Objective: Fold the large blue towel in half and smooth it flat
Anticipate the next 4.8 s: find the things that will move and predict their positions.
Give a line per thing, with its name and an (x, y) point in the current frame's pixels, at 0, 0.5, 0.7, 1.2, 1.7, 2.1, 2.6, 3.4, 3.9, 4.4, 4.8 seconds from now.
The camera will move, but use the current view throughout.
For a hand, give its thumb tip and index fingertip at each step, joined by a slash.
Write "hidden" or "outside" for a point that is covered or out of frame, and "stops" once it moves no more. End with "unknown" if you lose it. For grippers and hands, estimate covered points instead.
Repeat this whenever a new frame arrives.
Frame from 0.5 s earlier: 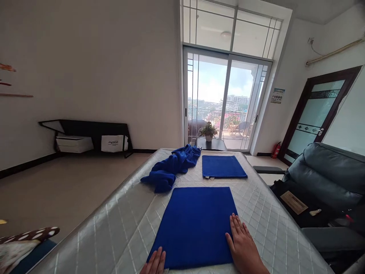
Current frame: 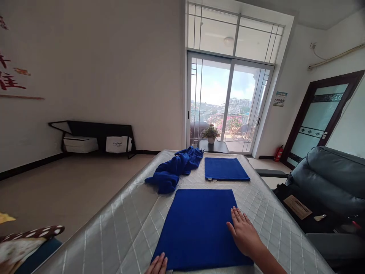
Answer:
right hand: (227, 223)/(231, 211) (227, 215)/(231, 204) (228, 216)/(230, 205) (228, 215)/(231, 204) (228, 215)/(231, 204) (226, 205)/(229, 196) (227, 205)/(230, 196) (227, 205)/(230, 196) (227, 202)/(229, 193) unknown

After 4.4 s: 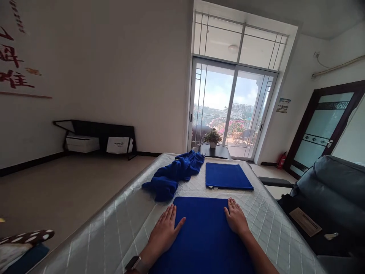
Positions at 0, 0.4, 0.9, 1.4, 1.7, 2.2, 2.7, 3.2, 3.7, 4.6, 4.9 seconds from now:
left hand: (184, 219)/(176, 206) (216, 230)/(215, 214) (225, 213)/(220, 202) (188, 208)/(183, 197) (188, 208)/(184, 197) (189, 207)/(184, 197) (209, 209)/(203, 199) (220, 212)/(216, 201) (187, 208)/(181, 197) (196, 220)/(190, 206) (185, 220)/(178, 206)

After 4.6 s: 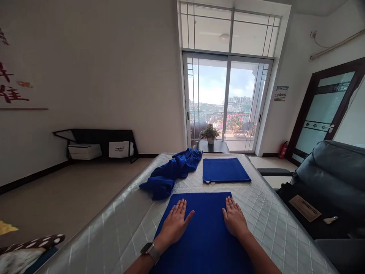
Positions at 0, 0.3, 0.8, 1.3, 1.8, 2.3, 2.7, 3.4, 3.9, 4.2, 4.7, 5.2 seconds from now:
left hand: (192, 215)/(187, 202) (182, 216)/(175, 203) (183, 215)/(175, 203) unknown
right hand: (224, 209)/(226, 199) (224, 209)/(227, 199) (224, 212)/(227, 201) (224, 219)/(229, 207) (225, 219)/(229, 207) (225, 219)/(229, 207) (225, 219)/(229, 207) (224, 230)/(229, 215) stops

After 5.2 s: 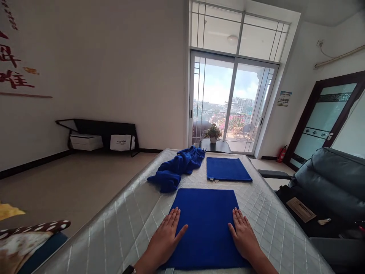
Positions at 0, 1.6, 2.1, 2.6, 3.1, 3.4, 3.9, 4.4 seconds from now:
left hand: (185, 229)/(181, 211) (176, 262)/(179, 238) (177, 262)/(179, 239) (189, 257)/(185, 234) (226, 226)/(221, 209) (189, 214)/(184, 201) (184, 213)/(176, 201) (184, 213)/(176, 201)

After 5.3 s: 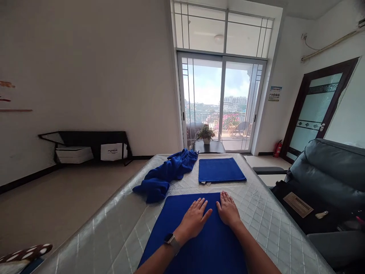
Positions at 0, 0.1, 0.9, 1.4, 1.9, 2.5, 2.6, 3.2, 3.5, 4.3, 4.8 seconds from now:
left hand: (209, 213)/(209, 202) (220, 209)/(220, 200) (180, 207)/(177, 196) (183, 204)/(181, 198) (225, 205)/(223, 197) (183, 205)/(183, 196) (179, 205)/(179, 196) (179, 204)/(176, 195) (179, 205)/(175, 196) (179, 203)/(178, 192) (221, 212)/(218, 201)

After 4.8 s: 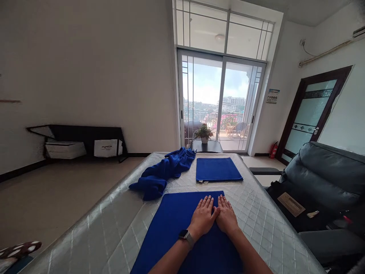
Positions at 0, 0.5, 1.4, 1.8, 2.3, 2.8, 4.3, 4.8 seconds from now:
left hand: (218, 210)/(215, 199) (180, 206)/(175, 197) (180, 206)/(172, 196) (180, 207)/(173, 197) (218, 199)/(215, 195) (189, 200)/(187, 192) (178, 199)/(172, 192) (211, 217)/(211, 204)
right hand: (216, 209)/(218, 198) (215, 207)/(218, 198) (215, 200)/(219, 192) stops

